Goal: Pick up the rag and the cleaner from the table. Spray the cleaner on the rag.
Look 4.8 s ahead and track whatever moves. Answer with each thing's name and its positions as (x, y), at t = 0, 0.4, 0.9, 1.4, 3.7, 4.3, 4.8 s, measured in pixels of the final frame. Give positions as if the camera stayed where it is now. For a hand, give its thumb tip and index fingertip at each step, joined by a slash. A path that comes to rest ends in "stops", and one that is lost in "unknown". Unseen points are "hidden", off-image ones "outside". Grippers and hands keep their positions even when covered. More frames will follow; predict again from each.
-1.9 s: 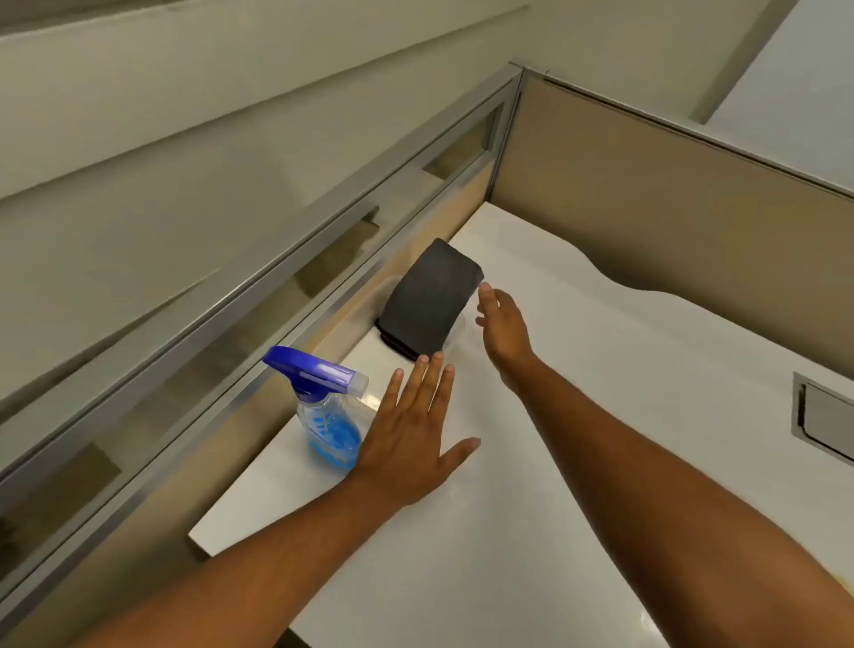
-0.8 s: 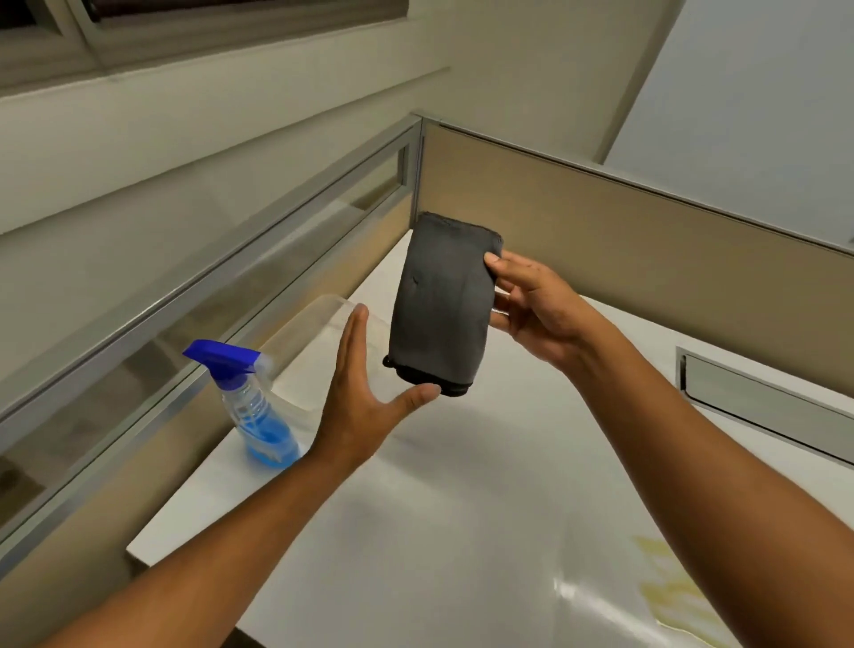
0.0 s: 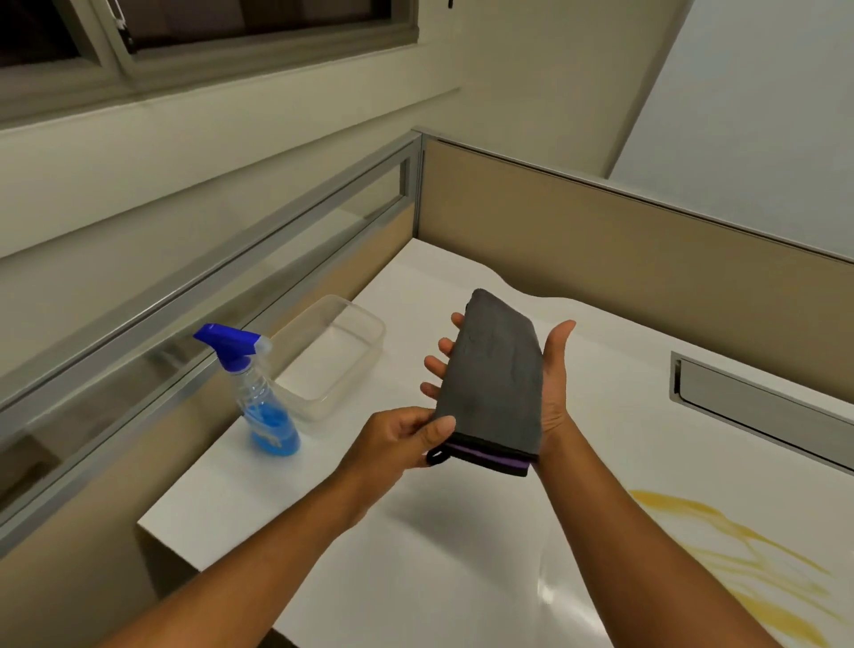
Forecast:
folded dark gray rag: (490, 382) (467, 389) (407, 394) (411, 395) (431, 410) (427, 447) (581, 563)
blue spray cleaner bottle: (259, 398) (259, 398) (248, 404) (265, 412) (271, 414) (229, 397) (295, 442)
left hand: (449, 414)/(455, 422) (274, 408)/(203, 378) (271, 390)/(238, 357) (308, 373)/(305, 374) (300, 363)/(297, 369) (241, 337)/(231, 334) (367, 509)/(355, 461)
right hand: (551, 320)/(444, 326) (504, 314)/(407, 339) (431, 315)/(343, 350) (435, 321)/(350, 350) (464, 341)/(384, 358) (474, 392)/(386, 395) unknown

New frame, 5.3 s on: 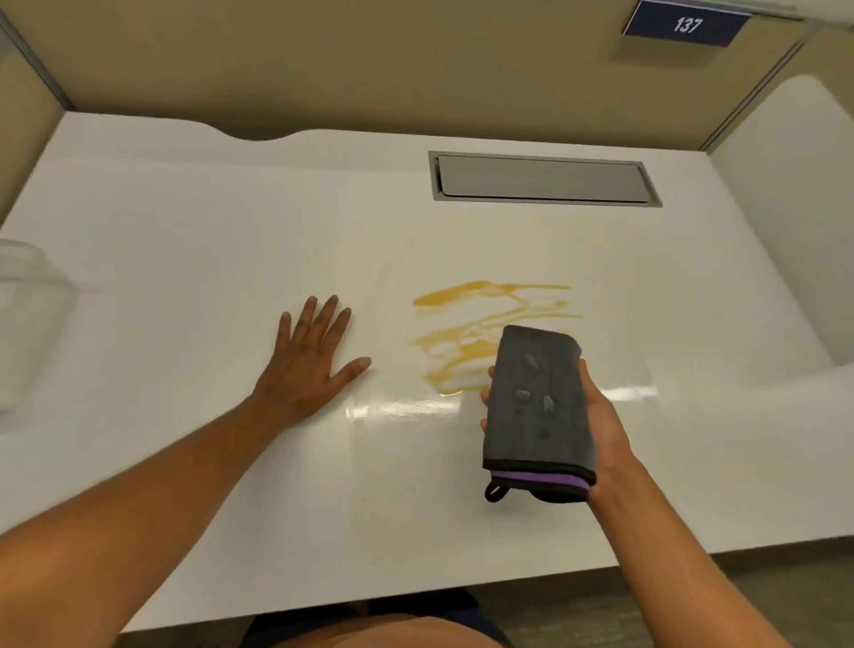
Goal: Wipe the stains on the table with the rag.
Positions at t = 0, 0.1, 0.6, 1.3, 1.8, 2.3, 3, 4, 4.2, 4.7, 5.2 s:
folded dark gray rag: (539, 412) (558, 409) (529, 359) (594, 362) (506, 465) (464, 402) (441, 358) (442, 434) (465, 435) (422, 413) (427, 312)
left hand: (363, 359)/(343, 313) (358, 358)/(344, 318) (355, 348)/(347, 311) (355, 348)/(347, 309) (354, 348)/(347, 312) (349, 346)/(344, 312) (346, 343)/(344, 311) stops
right hand: (564, 355)/(503, 370) (589, 347)/(525, 362) (495, 356)/(505, 319) (567, 354)/(582, 328) (478, 468)/(490, 424) (439, 396)/(459, 362) (417, 353)/(435, 321) (418, 444)/(420, 400) (439, 448)/(436, 406) (398, 422)/(398, 380) (403, 309)/(411, 280)

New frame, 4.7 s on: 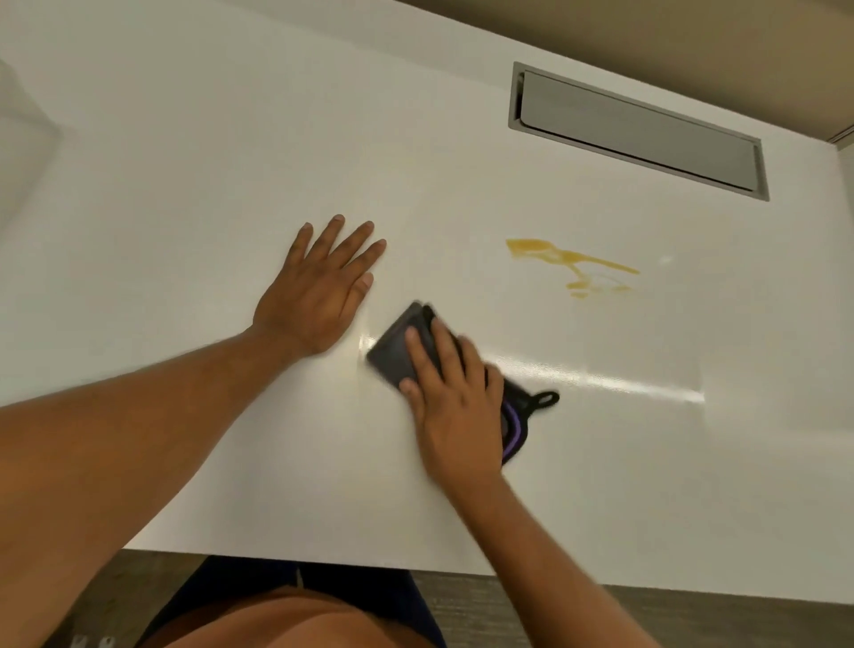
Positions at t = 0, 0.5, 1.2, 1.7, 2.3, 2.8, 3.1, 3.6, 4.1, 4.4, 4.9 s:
folded dark gray rag: (443, 377) (472, 261) (621, 323) (562, 429) (555, 348) (606, 306) (455, 411) (531, 325) (604, 306) (526, 279) (585, 267)
right hand: (413, 381)/(423, 333) (445, 251)/(462, 218) (598, 303)/(622, 279) (533, 426)/(545, 385) (526, 340)/(544, 300) (585, 286)/(606, 260) (423, 416)/(432, 365) (505, 312)/(525, 276) (582, 293)/(601, 264) (498, 276)/(508, 239) (564, 256)/(576, 226)

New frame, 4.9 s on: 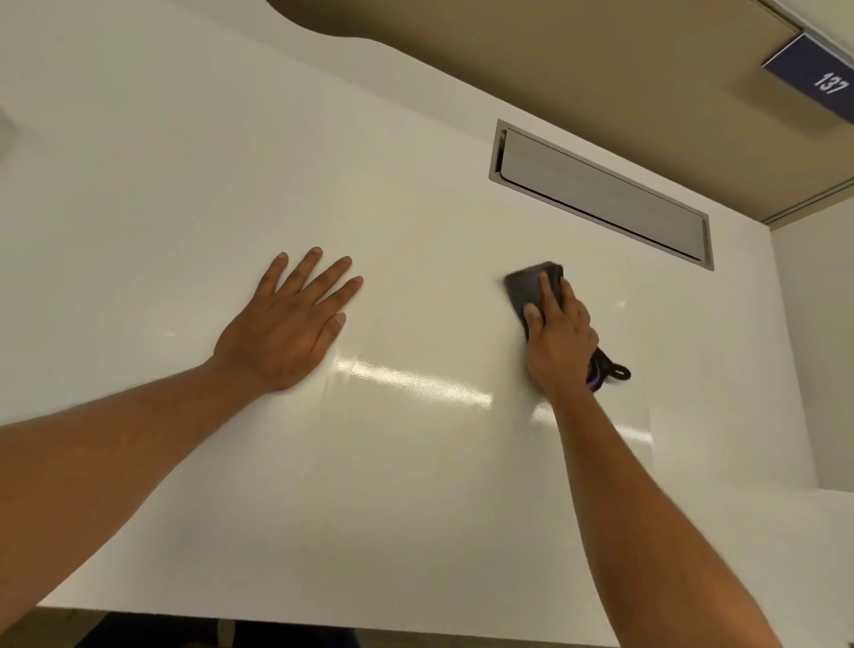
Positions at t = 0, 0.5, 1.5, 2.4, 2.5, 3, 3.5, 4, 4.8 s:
folded dark gray rag: (551, 321) (409, 477) (404, 507) (585, 420) (586, 372) (481, 521) (556, 305) (480, 306) (401, 469)
left hand: (337, 310)/(354, 272) (338, 309)/(354, 272) (337, 311)/(331, 263) (357, 326)/(354, 272) (355, 325)/(354, 273) (354, 320)/(354, 272) (347, 315)/(353, 271) (346, 311)/(354, 270) (342, 307)/(348, 273)
right hand: (532, 308)/(546, 280) (379, 494)/(375, 439) (367, 519)/(373, 462) (567, 403)/(586, 376) (571, 351)/(595, 330) (449, 523)/(462, 472) (539, 288)/(559, 265) (458, 294)/(470, 260) (368, 479)/(373, 427)

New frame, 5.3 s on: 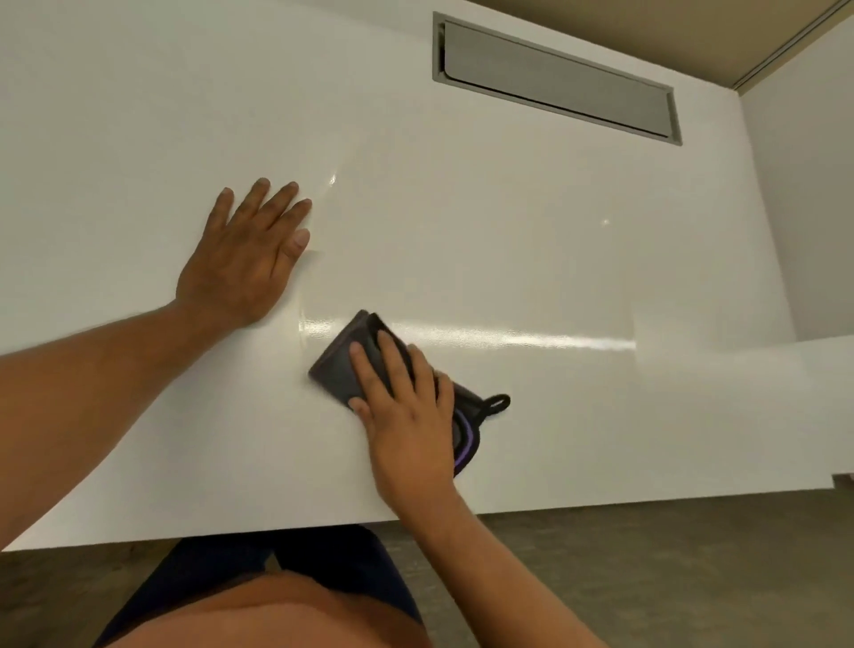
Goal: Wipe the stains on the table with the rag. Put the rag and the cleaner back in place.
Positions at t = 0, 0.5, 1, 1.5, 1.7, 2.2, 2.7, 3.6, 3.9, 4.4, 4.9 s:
folded dark gray rag: (392, 387) (592, 274) (434, 177) (334, 408) (329, 436) (280, 433) hidden hidden outside outside hidden
left hand: (301, 231)/(299, 198) (298, 232)/(298, 196) (296, 230)/(298, 199) (300, 254)/(297, 222) (274, 306)/(281, 280) (174, 370)/(206, 352) (56, 262)/(147, 221) outside outside outside outside
right hand: (361, 396)/(366, 346) (575, 260)/(592, 236) (421, 195)/(425, 159) (348, 373)/(340, 326) (330, 365)/(336, 362) (331, 354)/(339, 372) (181, 156)/(157, 144) outside outside outside outside

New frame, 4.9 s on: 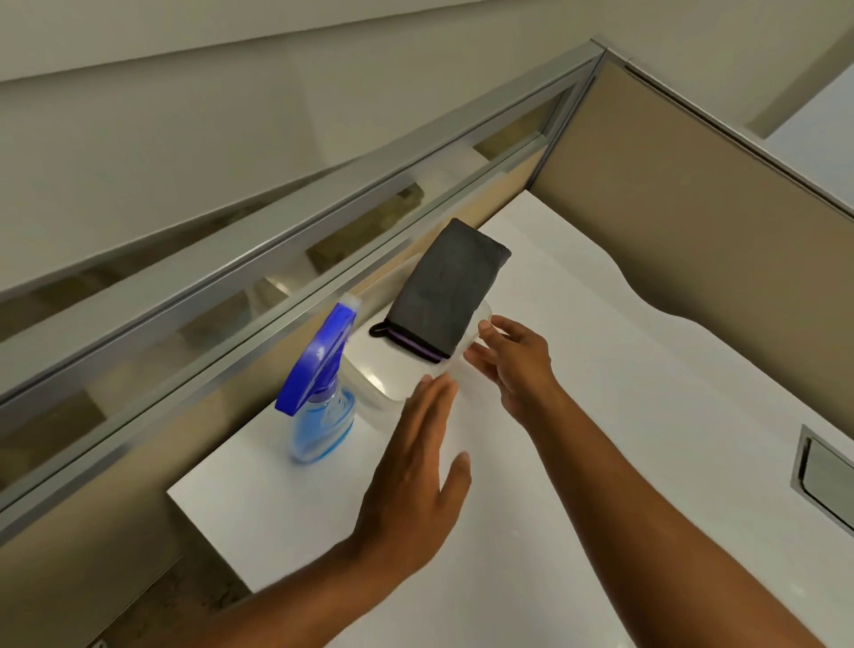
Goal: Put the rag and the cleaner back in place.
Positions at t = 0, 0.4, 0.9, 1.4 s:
blue spray cleaner bottle: (320, 398) (320, 398) (331, 391) (414, 285)
left hand: (473, 446)/(458, 383) (343, 483)/(308, 486) (324, 446)/(290, 394) (389, 330)/(379, 255)
right hand: (482, 321)/(490, 317) (429, 346)/(435, 321) (335, 412)/(336, 362) (400, 315)/(429, 280)

